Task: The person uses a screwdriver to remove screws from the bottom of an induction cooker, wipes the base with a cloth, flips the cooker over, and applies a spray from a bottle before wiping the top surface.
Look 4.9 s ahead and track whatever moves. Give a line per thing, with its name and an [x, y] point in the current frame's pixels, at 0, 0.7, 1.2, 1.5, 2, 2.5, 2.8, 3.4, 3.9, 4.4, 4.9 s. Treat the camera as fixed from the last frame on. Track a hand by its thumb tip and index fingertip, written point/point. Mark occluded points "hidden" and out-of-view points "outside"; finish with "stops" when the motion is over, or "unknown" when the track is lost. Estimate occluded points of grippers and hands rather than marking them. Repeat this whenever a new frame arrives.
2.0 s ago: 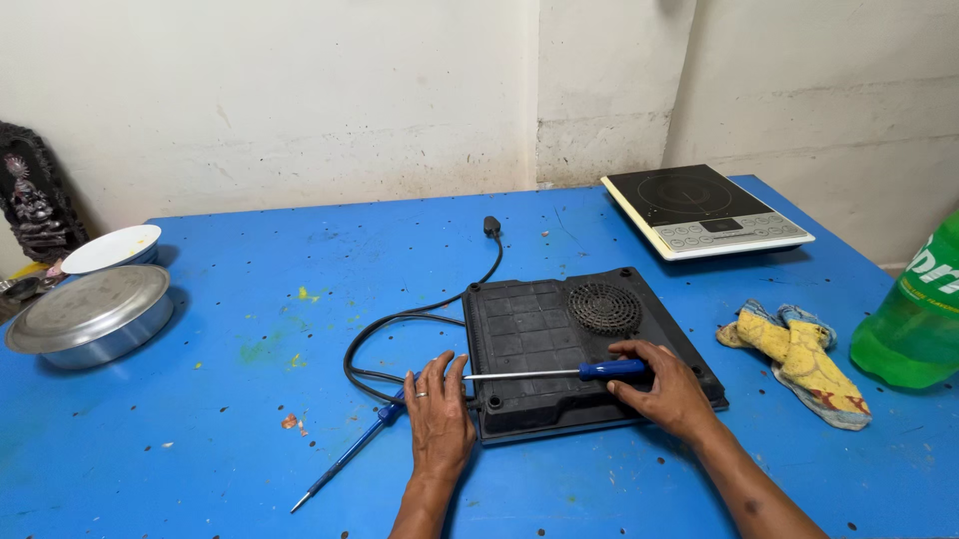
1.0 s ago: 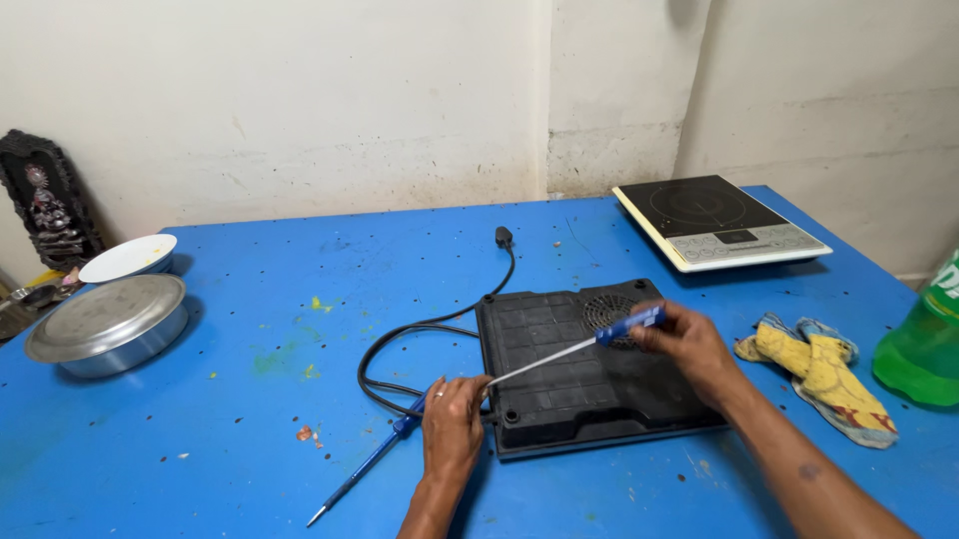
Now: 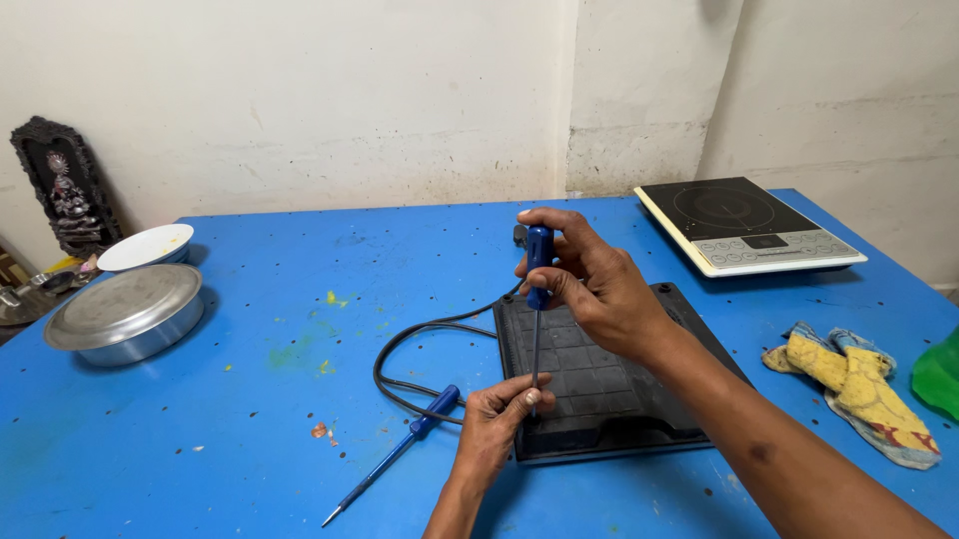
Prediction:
black induction cooker with fan vent: [611, 374] [611, 374] [611, 374] [611, 374] [611, 374] [615, 377] [613, 373] [613, 330] [604, 321] stops
long screwdriver with blue handle: [538, 317] [542, 321] [546, 329] [553, 327] [551, 324] [563, 325] [580, 315] [617, 438] [633, 496] [621, 497] [613, 494]
left hand: [538, 392]/[545, 378] [538, 393]/[547, 380] [538, 394]/[550, 383] [542, 387]/[553, 378] [539, 381]/[554, 381] [529, 338]/[506, 366] [553, 332]/[499, 351] [555, 317]/[506, 312] [547, 314]/[495, 311] [549, 316]/[490, 311] [547, 314]/[486, 310]
right hand: [530, 279]/[522, 223] [531, 282]/[533, 226] [541, 275]/[535, 228] [538, 274]/[546, 227] [540, 260]/[542, 222] [561, 268]/[560, 228] [596, 262]/[585, 219] [637, 457]/[651, 410] outside/[685, 519] outside/[655, 511] [636, 532]/[683, 535]

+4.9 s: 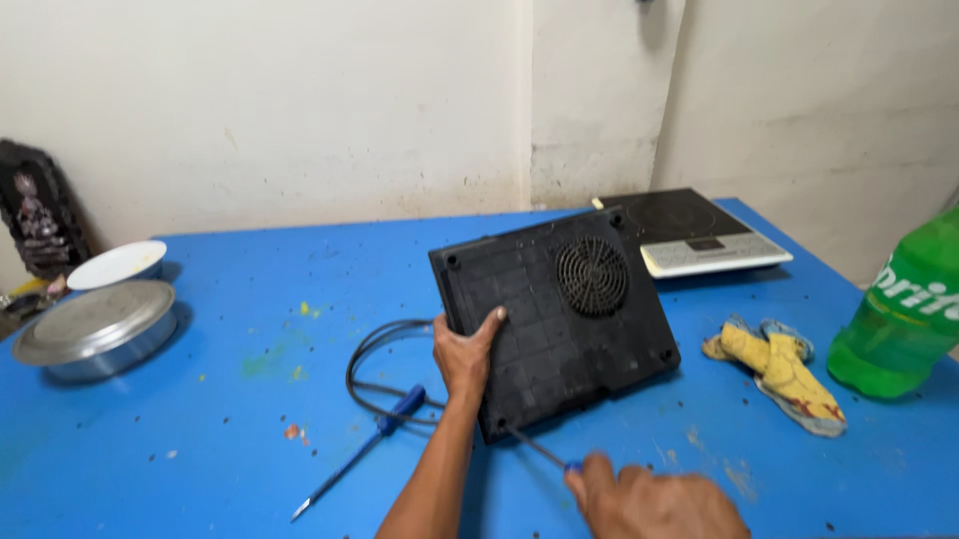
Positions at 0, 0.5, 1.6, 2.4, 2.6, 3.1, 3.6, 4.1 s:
long screwdriver with blue handle: [560, 463] [564, 456] [560, 458] [560, 449] [544, 443] [555, 445] [562, 447] [544, 440]
right hand: [579, 493]/[621, 494] [583, 479]/[614, 469] [593, 501]/[608, 482] [583, 474]/[609, 469] [601, 489]/[590, 459] [587, 478]/[592, 444] [578, 467]/[604, 458] [578, 479]/[591, 457]

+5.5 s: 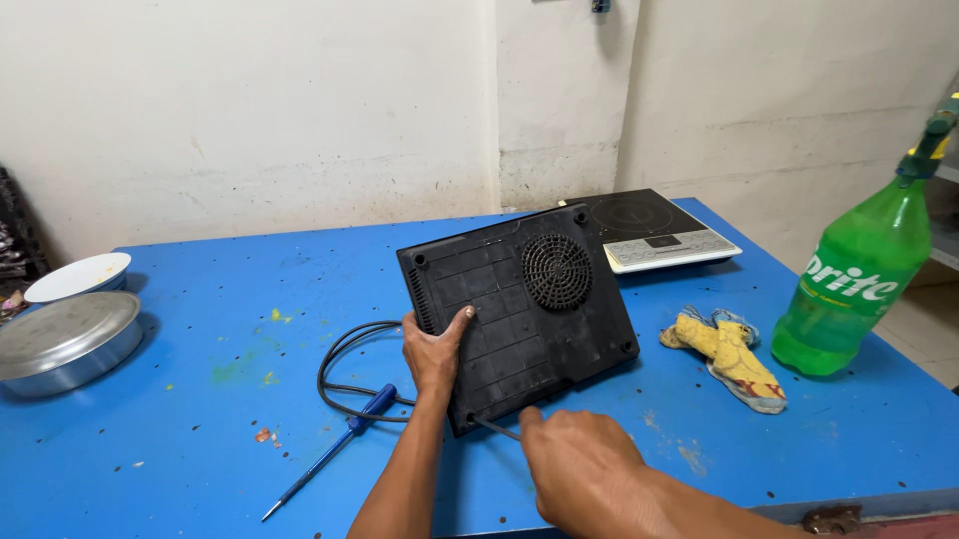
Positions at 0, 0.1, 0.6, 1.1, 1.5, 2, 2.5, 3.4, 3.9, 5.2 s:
long screwdriver with blue handle: [515, 436] [510, 433] [516, 438] [526, 442] [514, 440] [516, 445] [529, 464] [523, 293] [484, 283] [494, 308]
left hand: [471, 310]/[429, 311] [471, 311]/[426, 310] [471, 311]/[426, 309] [474, 309]/[415, 309] [471, 312]/[427, 310] [477, 309]/[435, 308] [466, 293]/[431, 288] [467, 296]/[438, 280] stops
right hand: [552, 472]/[552, 450] [561, 472]/[551, 445] [547, 477]/[550, 456] [565, 484]/[566, 473] [547, 476]/[554, 446] [559, 495]/[542, 458] [549, 498]/[544, 469] [547, 321]/[539, 290] [527, 315]/[518, 302] [536, 346]/[519, 304]

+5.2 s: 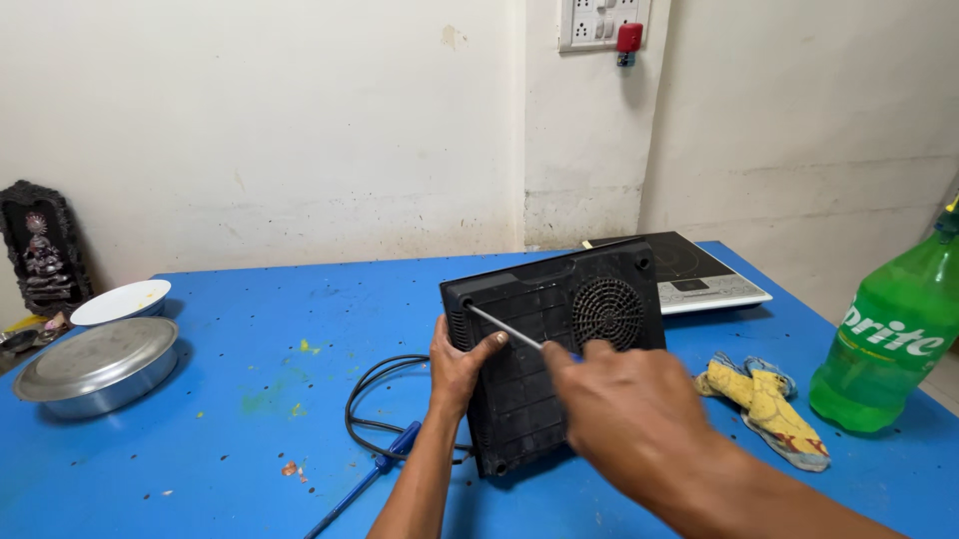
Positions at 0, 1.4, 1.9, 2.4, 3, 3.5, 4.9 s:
black induction cooker with fan vent: [554, 353] [516, 355] [504, 347] [519, 358] [513, 352] [509, 353] [502, 354]
long screwdriver with blue handle: [539, 347] [644, 238] [685, 294] [722, 336] [703, 326] [656, 306] [726, 387]
left hand: [506, 334]/[476, 312] [477, 294]/[441, 222] [593, 300]/[576, 248] [601, 311]/[583, 265] [601, 305]/[579, 256] [602, 305]/[577, 256] [592, 297]/[565, 255]
right hand: [583, 388]/[564, 344] [621, 285]/[640, 279] [704, 314]/[703, 300] [752, 371]/[733, 335] [744, 366]/[720, 330] [688, 360]/[690, 344] [766, 423]/[742, 393]

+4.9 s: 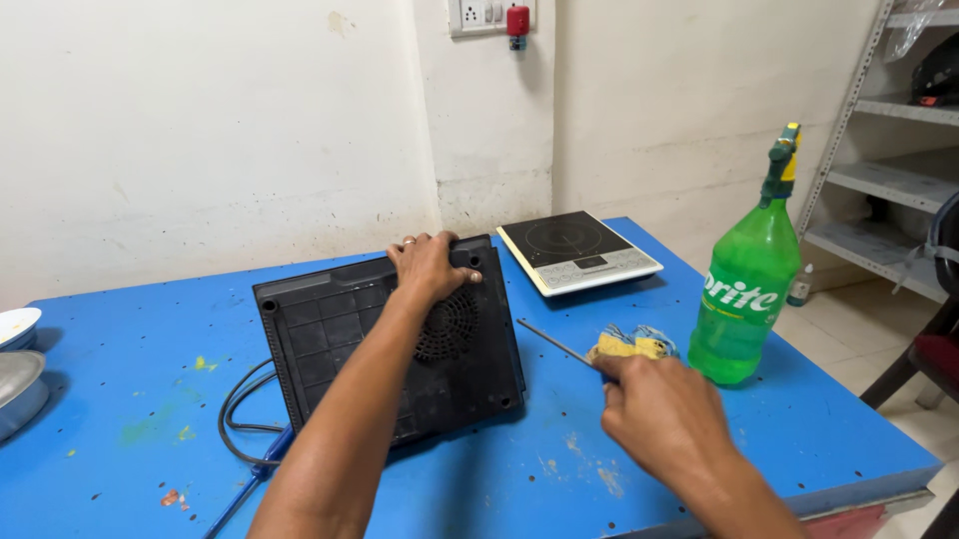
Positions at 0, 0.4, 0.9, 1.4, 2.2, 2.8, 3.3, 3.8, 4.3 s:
long screwdriver with blue handle: [581, 359] [584, 367] [560, 351] [550, 352] [590, 418] [573, 429] [550, 419] [549, 422] [541, 421]
right hand: [613, 389]/[598, 362] [603, 394]/[591, 372] [589, 398]/[588, 384] [585, 394]/[580, 379] [624, 455]/[603, 429] [607, 484]/[592, 448] [576, 475]/[568, 438] [578, 466]/[584, 446] [563, 464]/[564, 442]

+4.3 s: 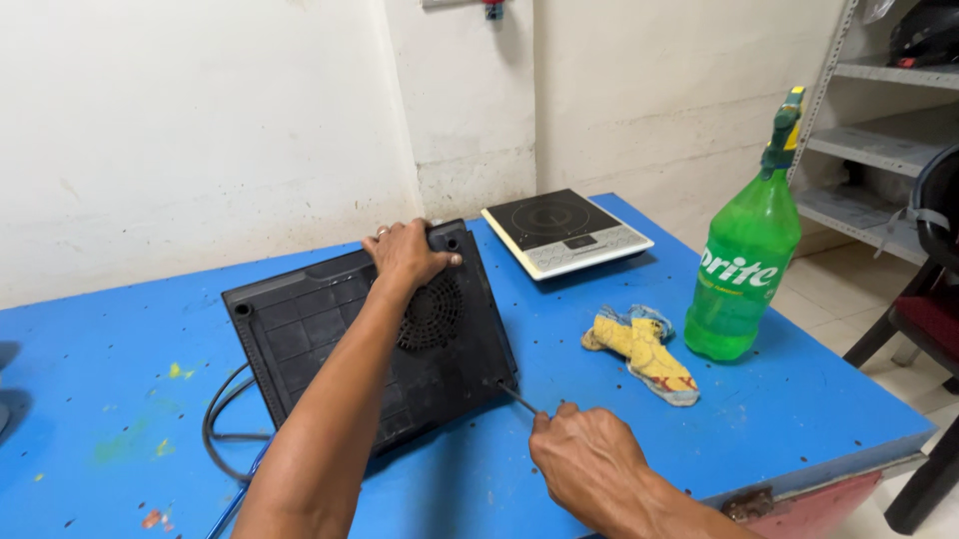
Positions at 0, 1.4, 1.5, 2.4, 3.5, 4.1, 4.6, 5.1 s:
black induction cooker with fan vent: [378, 340] [419, 389] [418, 390] [411, 390] [408, 382] stops
long screwdriver with blue handle: [533, 410] [528, 341] [527, 340] [565, 362] stops
yellow and blue cloth: [643, 349] [643, 349] [643, 349] [625, 325] [434, 386] [480, 395] [438, 311] [408, 390]
left hand: [459, 263]/[426, 229] [474, 317]/[454, 311] [473, 318]/[456, 316] [337, 424]/[324, 394] [362, 417]/[304, 385] [360, 414]/[304, 384] [355, 412]/[298, 379] [357, 424]/[283, 387]
right hand: [557, 453]/[557, 430] [498, 400]/[544, 379] [499, 399]/[545, 372] [612, 348]/[627, 320] [433, 411]/[427, 377] [478, 389]/[483, 360] [402, 313]/[420, 316] [379, 434]/[375, 407]

